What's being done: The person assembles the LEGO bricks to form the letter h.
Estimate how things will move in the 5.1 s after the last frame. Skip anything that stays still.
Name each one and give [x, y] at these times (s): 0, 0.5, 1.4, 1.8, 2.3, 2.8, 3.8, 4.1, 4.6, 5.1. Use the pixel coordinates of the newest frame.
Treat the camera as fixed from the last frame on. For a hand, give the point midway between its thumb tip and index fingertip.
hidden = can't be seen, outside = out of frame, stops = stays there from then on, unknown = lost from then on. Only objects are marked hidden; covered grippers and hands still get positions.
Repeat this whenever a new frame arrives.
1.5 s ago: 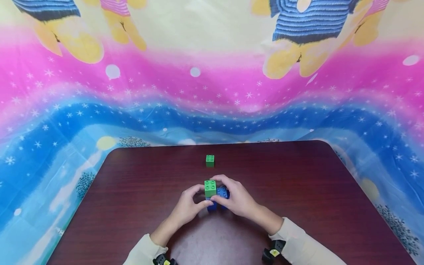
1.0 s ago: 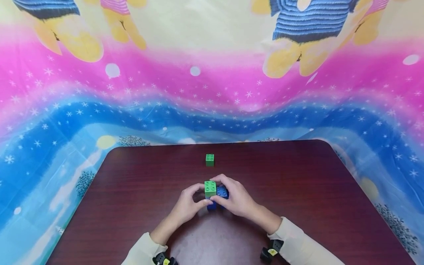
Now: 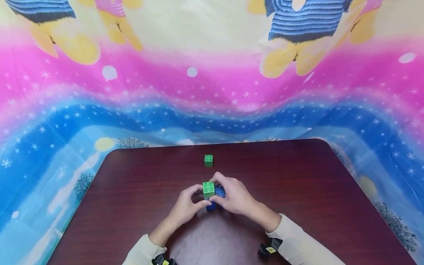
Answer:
left hand: [212, 197] [212, 197] [213, 196] [212, 196] [196, 184] [189, 171] [200, 160] [202, 160] [207, 158] [207, 157]

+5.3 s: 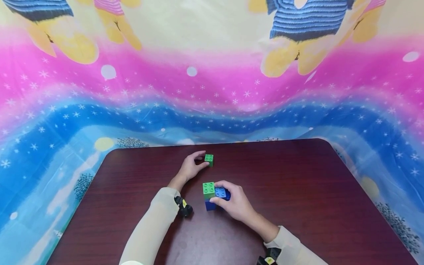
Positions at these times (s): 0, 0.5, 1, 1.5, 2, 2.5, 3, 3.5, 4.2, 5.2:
green square LEGO brick: [209, 160] [209, 160] [207, 160] [203, 162] [203, 164] [203, 166] [205, 170] [209, 173] [209, 176] [209, 181]
left hand: [209, 157] [210, 159] [208, 159] [204, 161] [204, 164] [204, 167] [206, 169] [210, 173] [210, 176] [210, 182]

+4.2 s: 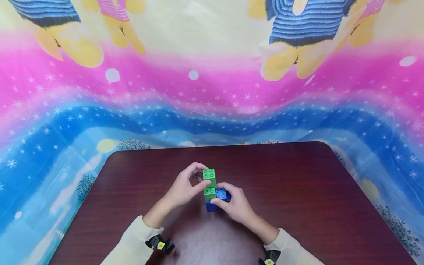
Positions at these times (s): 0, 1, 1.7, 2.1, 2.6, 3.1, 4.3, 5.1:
left hand: [211, 177] [211, 183] [210, 184] [211, 184] [211, 185] [211, 186] stops

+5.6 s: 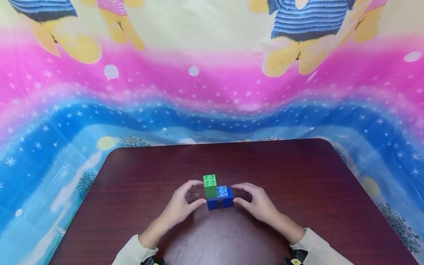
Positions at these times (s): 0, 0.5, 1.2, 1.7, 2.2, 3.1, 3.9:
green square LEGO brick: [210, 183] [210, 182] [210, 166] [211, 159] [212, 156] [212, 157] [213, 162]
blue and green LEGO structure: [217, 197] [218, 197] [218, 189] [219, 186] stops
left hand: [207, 194] [209, 195] [210, 184] [211, 181] [212, 183] [213, 185] [214, 187]
right hand: [234, 195] [233, 195] [233, 189] stops

